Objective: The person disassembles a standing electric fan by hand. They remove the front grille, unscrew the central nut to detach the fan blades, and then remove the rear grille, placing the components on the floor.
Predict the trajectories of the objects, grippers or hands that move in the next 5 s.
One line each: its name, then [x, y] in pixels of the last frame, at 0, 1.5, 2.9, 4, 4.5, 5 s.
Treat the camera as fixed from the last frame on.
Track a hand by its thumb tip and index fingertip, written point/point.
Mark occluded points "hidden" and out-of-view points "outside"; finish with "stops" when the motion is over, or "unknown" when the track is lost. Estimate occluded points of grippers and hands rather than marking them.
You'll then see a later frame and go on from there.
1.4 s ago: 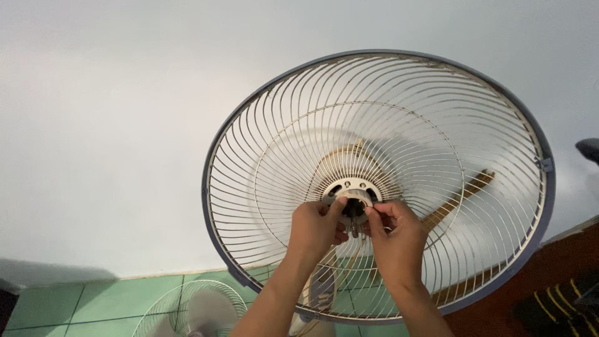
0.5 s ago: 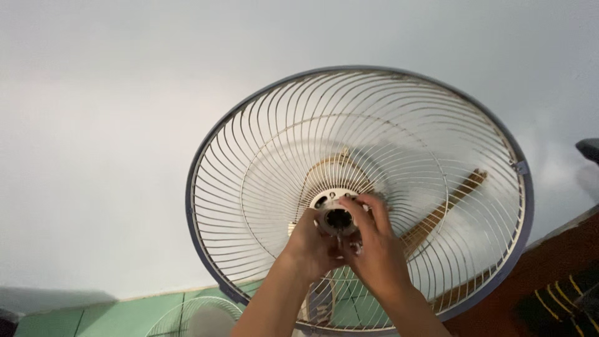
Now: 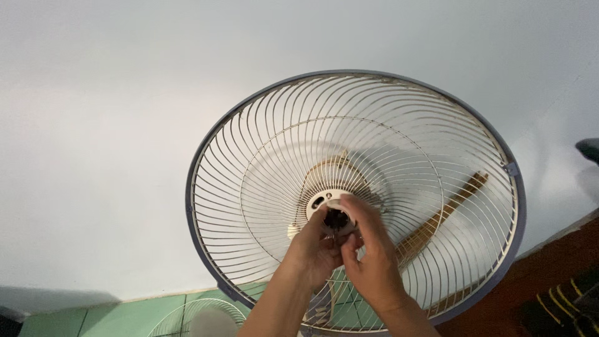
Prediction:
left hand: [321, 209]/[348, 222] [325, 225]/[326, 225] [337, 205]/[333, 233] [341, 201]/[346, 231] [322, 209]/[340, 238] [341, 207]/[347, 232]
right hand: [350, 239]/[348, 199] [352, 229]/[359, 220] [359, 230]/[362, 222] [361, 225]/[360, 216] [361, 224]/[360, 203] [362, 221]/[356, 207]

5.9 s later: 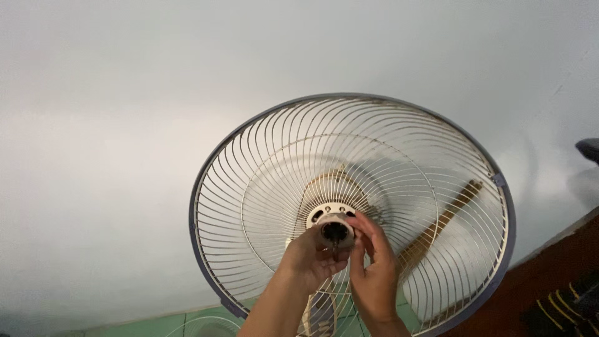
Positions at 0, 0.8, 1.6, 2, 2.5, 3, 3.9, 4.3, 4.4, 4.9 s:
left hand: [317, 228]/[338, 234] [322, 230]/[354, 250] [320, 231]/[332, 257] [317, 225]/[342, 256] [324, 227]/[339, 255] [326, 225]/[328, 245] [330, 227]/[327, 249] [328, 237]/[326, 255] [334, 249]/[338, 273] [349, 261]/[355, 279]
right hand: [354, 241]/[357, 213] [357, 257]/[360, 218] [353, 264]/[352, 223] [356, 262]/[355, 229] [361, 251]/[361, 217] [365, 240]/[342, 262] [354, 253]/[363, 242] [336, 263]/[334, 226] [337, 265]/[334, 227] [354, 261]/[343, 228]

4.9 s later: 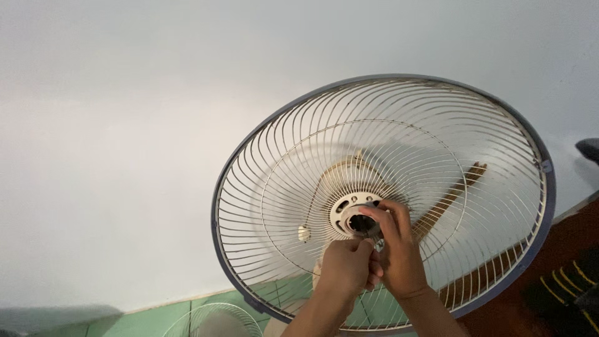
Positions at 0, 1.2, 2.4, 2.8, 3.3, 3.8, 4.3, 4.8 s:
wire fan grille with blue-grey rim: [377, 204] [377, 204] [381, 224] [378, 221] [376, 222] stops
left hand: [369, 242]/[377, 260] [357, 238]/[352, 240] [283, 134]/[294, 126] [288, 133]/[298, 128] stops
right hand: [374, 241]/[364, 208] [355, 236]/[371, 208] [363, 211]/[358, 218] [375, 210]/[358, 225] [387, 220]/[357, 239] [343, 226]/[379, 227] [381, 246]/[384, 221] [393, 245]/[388, 212]

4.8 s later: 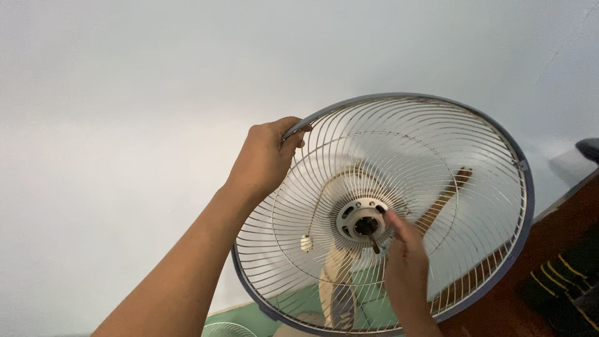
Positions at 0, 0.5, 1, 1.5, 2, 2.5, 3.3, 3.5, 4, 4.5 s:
white plastic ring nut: [365, 225] [365, 243] [363, 236] [366, 234] [369, 223] stops
right hand: [397, 237]/[390, 208] [384, 238]/[378, 216] [347, 241]/[388, 228] [349, 241]/[385, 228] [354, 232]/[387, 215] [358, 230]/[389, 217] [359, 225]/[389, 224] [353, 234]/[386, 221] [363, 243]/[370, 210] [352, 230]/[381, 226]

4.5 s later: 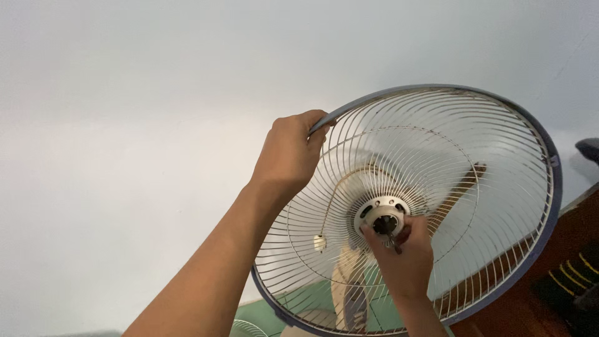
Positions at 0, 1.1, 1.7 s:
right hand: [366, 230]/[396, 226] [371, 251]/[374, 251] [352, 243]/[348, 231]

